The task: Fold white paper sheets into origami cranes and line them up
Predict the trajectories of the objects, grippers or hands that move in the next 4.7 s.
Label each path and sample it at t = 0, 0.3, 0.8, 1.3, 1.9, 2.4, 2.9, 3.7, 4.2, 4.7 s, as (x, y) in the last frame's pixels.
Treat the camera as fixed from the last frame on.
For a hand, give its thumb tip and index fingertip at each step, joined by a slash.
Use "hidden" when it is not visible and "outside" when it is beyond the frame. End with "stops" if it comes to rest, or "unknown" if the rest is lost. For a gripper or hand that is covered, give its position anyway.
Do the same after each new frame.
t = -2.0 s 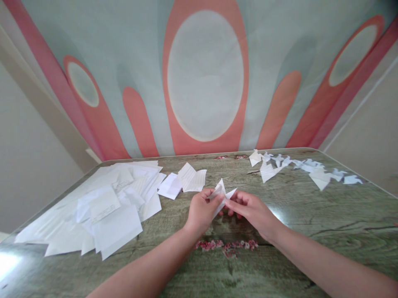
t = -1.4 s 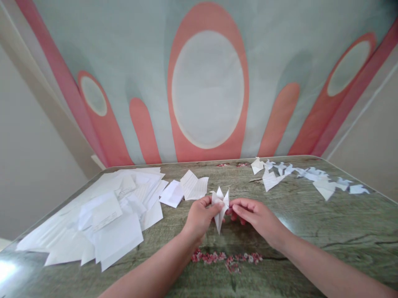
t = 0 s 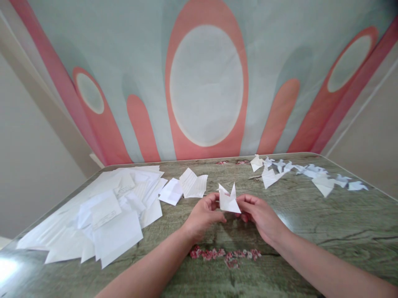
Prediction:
white origami crane: (228, 201) (223, 198) (227, 199) (227, 197) (226, 211) (226, 214) (234, 208) (273, 190) (292, 180) (293, 181)
left hand: (231, 217)/(231, 199) (227, 202)/(226, 204) (231, 206)/(228, 209) (219, 193)/(230, 202) (231, 212)/(227, 208) (231, 215)/(227, 210) (230, 219)/(227, 202) (229, 217)/(231, 216) stops
right hand: (233, 202)/(234, 208) (230, 204)/(232, 211) (231, 207)/(236, 215) (232, 204)/(234, 208) (230, 208)/(230, 208) (230, 210)/(232, 214) (241, 207)/(241, 210) unknown

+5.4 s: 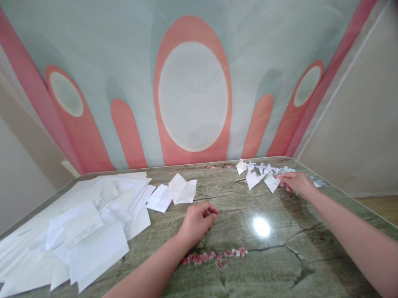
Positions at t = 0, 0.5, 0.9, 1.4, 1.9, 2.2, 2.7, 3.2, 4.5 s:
creased white printed paper sheet: (183, 189) (185, 192) (212, 218) (212, 223) (213, 215) (216, 219) (212, 227) (215, 224) (219, 221)
left hand: (213, 214)/(216, 213) (204, 216)/(197, 196) (218, 263)/(214, 214) (196, 238)/(205, 232) (199, 223)/(197, 224) (200, 228)/(197, 225) (215, 243)/(216, 239) (210, 239)/(209, 239) (214, 236)/(215, 232)

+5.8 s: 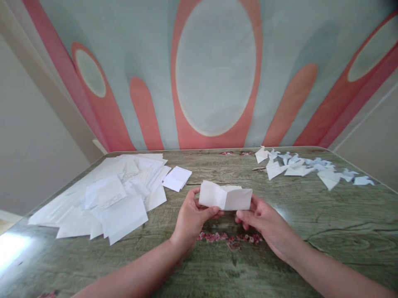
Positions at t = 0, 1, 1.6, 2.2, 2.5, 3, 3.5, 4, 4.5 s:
creased white printed paper sheet: (225, 197) (228, 204) (226, 205) (229, 201) (226, 202) (226, 202) (225, 207) (225, 208) (222, 214)
left hand: (221, 207)/(207, 192) (233, 220)/(222, 203) (231, 223)/(228, 221) (234, 217)/(230, 223) (235, 220)/(232, 224) (233, 222)/(231, 225) (233, 225)/(231, 228) (230, 224)/(226, 234) (238, 228)/(237, 236)
right hand: (238, 210)/(238, 195) (233, 219)/(233, 217) (232, 219)/(233, 220) (235, 213)/(236, 218) (234, 214)/(236, 222) (233, 218)/(234, 222) (234, 219)/(233, 223) (235, 219)/(238, 226) (234, 222)/(238, 227)

